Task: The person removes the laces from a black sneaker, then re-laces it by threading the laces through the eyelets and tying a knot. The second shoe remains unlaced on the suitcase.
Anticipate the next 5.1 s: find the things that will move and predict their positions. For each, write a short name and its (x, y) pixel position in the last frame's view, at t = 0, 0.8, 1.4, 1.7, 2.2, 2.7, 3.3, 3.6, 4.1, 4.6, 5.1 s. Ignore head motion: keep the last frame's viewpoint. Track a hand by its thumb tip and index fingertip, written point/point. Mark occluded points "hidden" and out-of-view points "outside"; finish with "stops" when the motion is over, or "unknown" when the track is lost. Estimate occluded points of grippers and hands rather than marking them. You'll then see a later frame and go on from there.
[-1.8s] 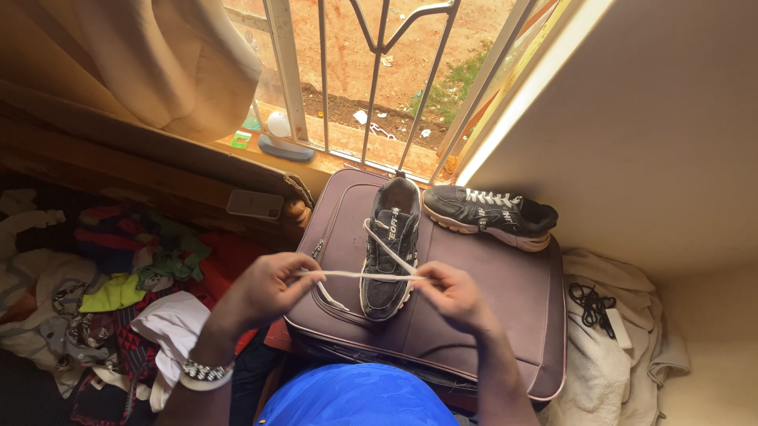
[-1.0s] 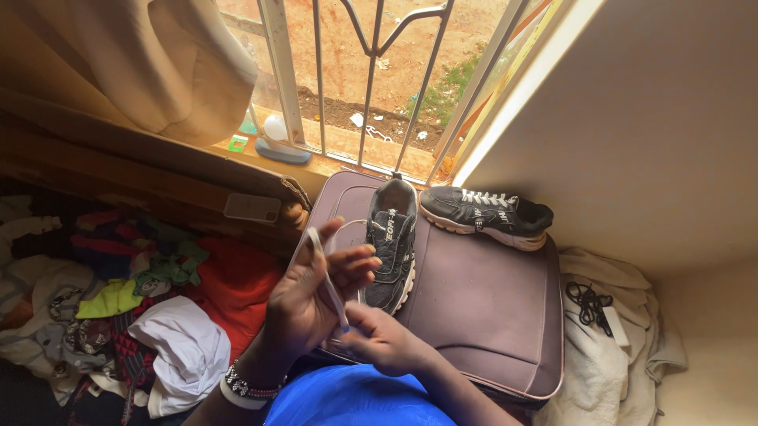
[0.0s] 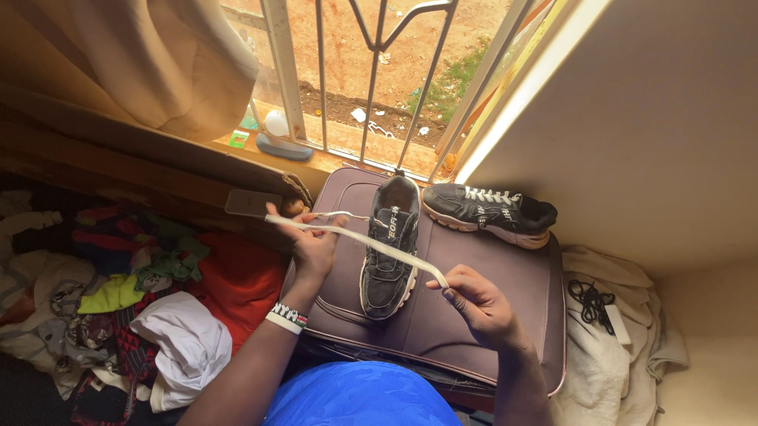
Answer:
white shoelace: (349, 234) (332, 226) (330, 227) (332, 226) (329, 221) (331, 224) (271, 286) (325, 262) (352, 229) (313, 307) (333, 248)
left hand: (337, 223)/(284, 208) (368, 235)/(363, 229) (365, 237)/(368, 235) (359, 235)/(365, 233) (360, 230)/(360, 233) (353, 234)/(354, 236) (125, 303)/(146, 288) (304, 265)/(300, 250) (360, 244)/(355, 239) (254, 375)/(242, 375) (333, 269)/(325, 244)
right hand: (444, 295)/(431, 289) (383, 229)/(383, 225) (374, 230)/(376, 228) (371, 231)/(374, 229) (378, 235)/(372, 224) (379, 227)/(381, 226) (378, 225)/(379, 224) (377, 231)/(382, 219) (367, 244)/(374, 241) (372, 240)/(378, 239) (369, 240)/(374, 228)

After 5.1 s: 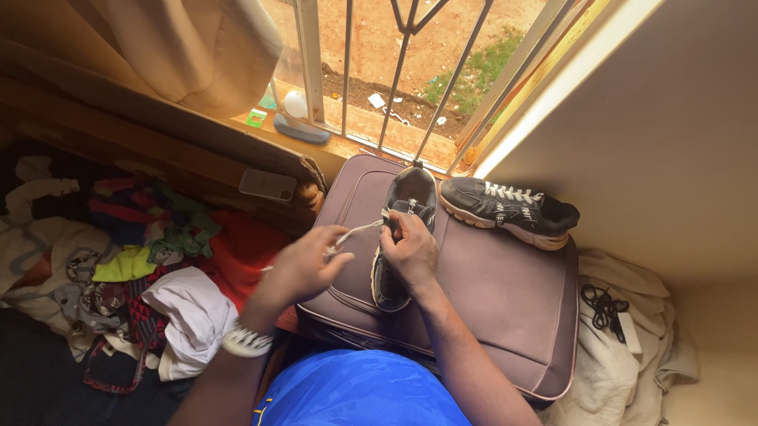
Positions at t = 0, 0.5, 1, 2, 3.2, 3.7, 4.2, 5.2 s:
white shoelace: (349, 234) (303, 249) (305, 260) (358, 237) (348, 227) (348, 224) stops
left hand: (348, 255)/(341, 230) (374, 227)/(377, 219) (377, 232)/(378, 222) (348, 231)/(339, 207) (381, 236)/(378, 229) (374, 231)/(374, 227) (376, 230)/(372, 229) (373, 228)/(375, 223)
right hand: (384, 229)/(390, 217) (385, 226)/(389, 221) (385, 225)/(390, 220) (399, 249)/(403, 236) (397, 232)/(391, 225) (389, 233)/(384, 226) stops

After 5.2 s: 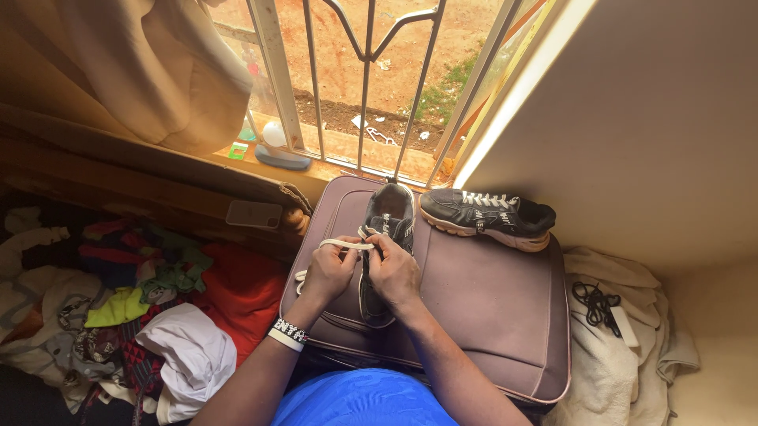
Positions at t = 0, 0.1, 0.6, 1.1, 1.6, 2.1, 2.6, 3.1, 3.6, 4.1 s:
white shoelace: (335, 243) (334, 243) (335, 245) (299, 295) (233, 286) (337, 260) (349, 279) (322, 301) (282, 288) (329, 301)
left hand: (355, 246)/(357, 242) (357, 247)/(357, 243) (351, 255)/(353, 257) (242, 335)/(254, 341) (96, 265)/(94, 260) (347, 267)/(336, 256) (346, 300)/(337, 305) (294, 319)/(290, 323) (355, 256)/(351, 259) (341, 264)/(336, 272)
right hand: (371, 247)/(369, 240) (370, 247)/(370, 240) (368, 247)/(368, 240) (372, 242)/(372, 241) (365, 256)/(366, 248) (363, 254)/(370, 251) (368, 255)/(372, 250) (364, 257)/(369, 251) stops

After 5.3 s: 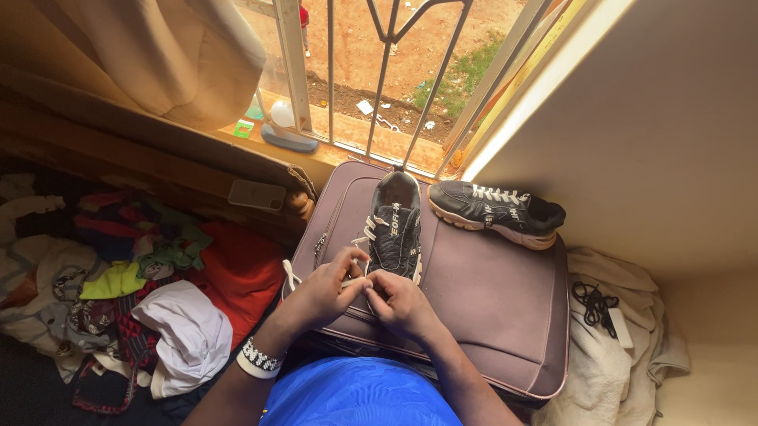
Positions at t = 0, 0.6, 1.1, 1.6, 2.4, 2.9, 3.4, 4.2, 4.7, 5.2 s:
white shoelace: (359, 263) (337, 250) (319, 239) (334, 248) (340, 237) (341, 236) (339, 238) (338, 256) (351, 248) (354, 289)
left hand: (364, 286)/(363, 256) (322, 224)/(282, 238) (270, 206)/(258, 244) (366, 264)/(351, 260) (370, 256)/(370, 249) (368, 256)/(368, 247) (361, 265)/(358, 262) (318, 286)/(313, 263) (357, 262)/(347, 261) (315, 358)/(299, 353)
right hand: (366, 290)/(366, 283) (399, 264)/(404, 265) (404, 265)/(394, 253) (396, 254)/(392, 246) (382, 250)/(379, 245) (378, 256)/(376, 244) (376, 251)/(379, 246) (379, 255)/(378, 245) stops

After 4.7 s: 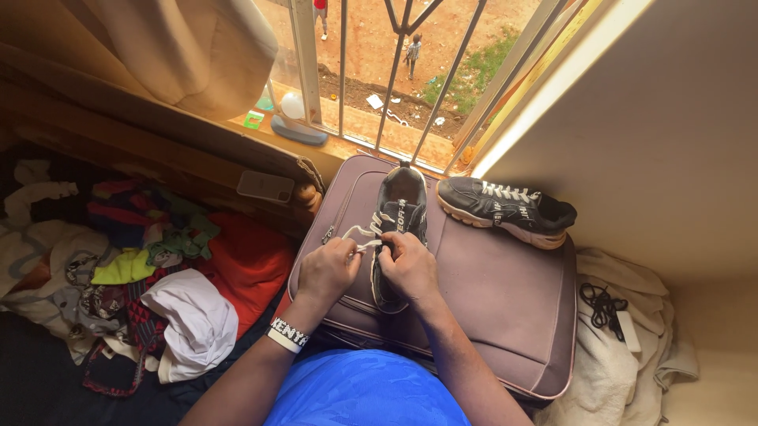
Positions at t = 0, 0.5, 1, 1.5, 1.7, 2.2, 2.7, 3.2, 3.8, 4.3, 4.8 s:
white shoelace: (355, 239) (357, 281) (335, 274) (289, 279) (287, 282) (354, 248) (342, 241) (342, 243) (343, 247) (350, 247) (337, 248)
left hand: (361, 254)/(350, 252) (317, 349)/(301, 343) (339, 264)/(325, 246) (369, 258)/(361, 260) (365, 259)/(357, 262) (350, 264)/(346, 227) (357, 290)/(366, 229) (355, 284)/(366, 242) (368, 313)/(380, 266) (310, 233)/(317, 226) (299, 227)/(264, 233)
right hand: (384, 248)/(384, 237) (387, 247)/(384, 239) (382, 249)/(384, 241) (382, 250)/(385, 241) (382, 249)/(383, 243) (375, 258)/(379, 248) (365, 281)/(363, 268) (366, 292)/(359, 283) (368, 305)/(362, 299) (420, 264)/(418, 269) (400, 285)/(395, 291)

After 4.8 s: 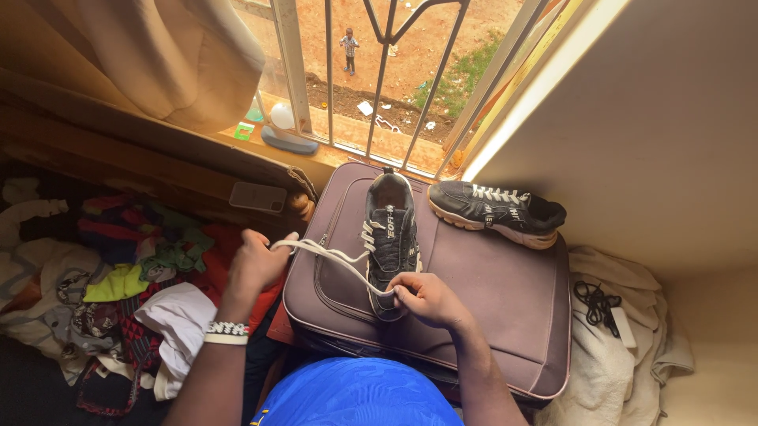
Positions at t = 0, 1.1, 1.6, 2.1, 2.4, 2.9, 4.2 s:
left hand: (295, 236)/(260, 242) (353, 260)/(349, 250) (378, 260)/(370, 264) (373, 262)/(371, 263) (371, 262)/(372, 263) (371, 264)/(370, 267) (378, 258)/(365, 261)
right hand: (396, 290)/(391, 296) (390, 259)/(392, 256) (387, 253)/(385, 250) (386, 254)/(386, 250) (387, 253)/(385, 252) (382, 253)/(383, 253) (383, 260)/(385, 256)

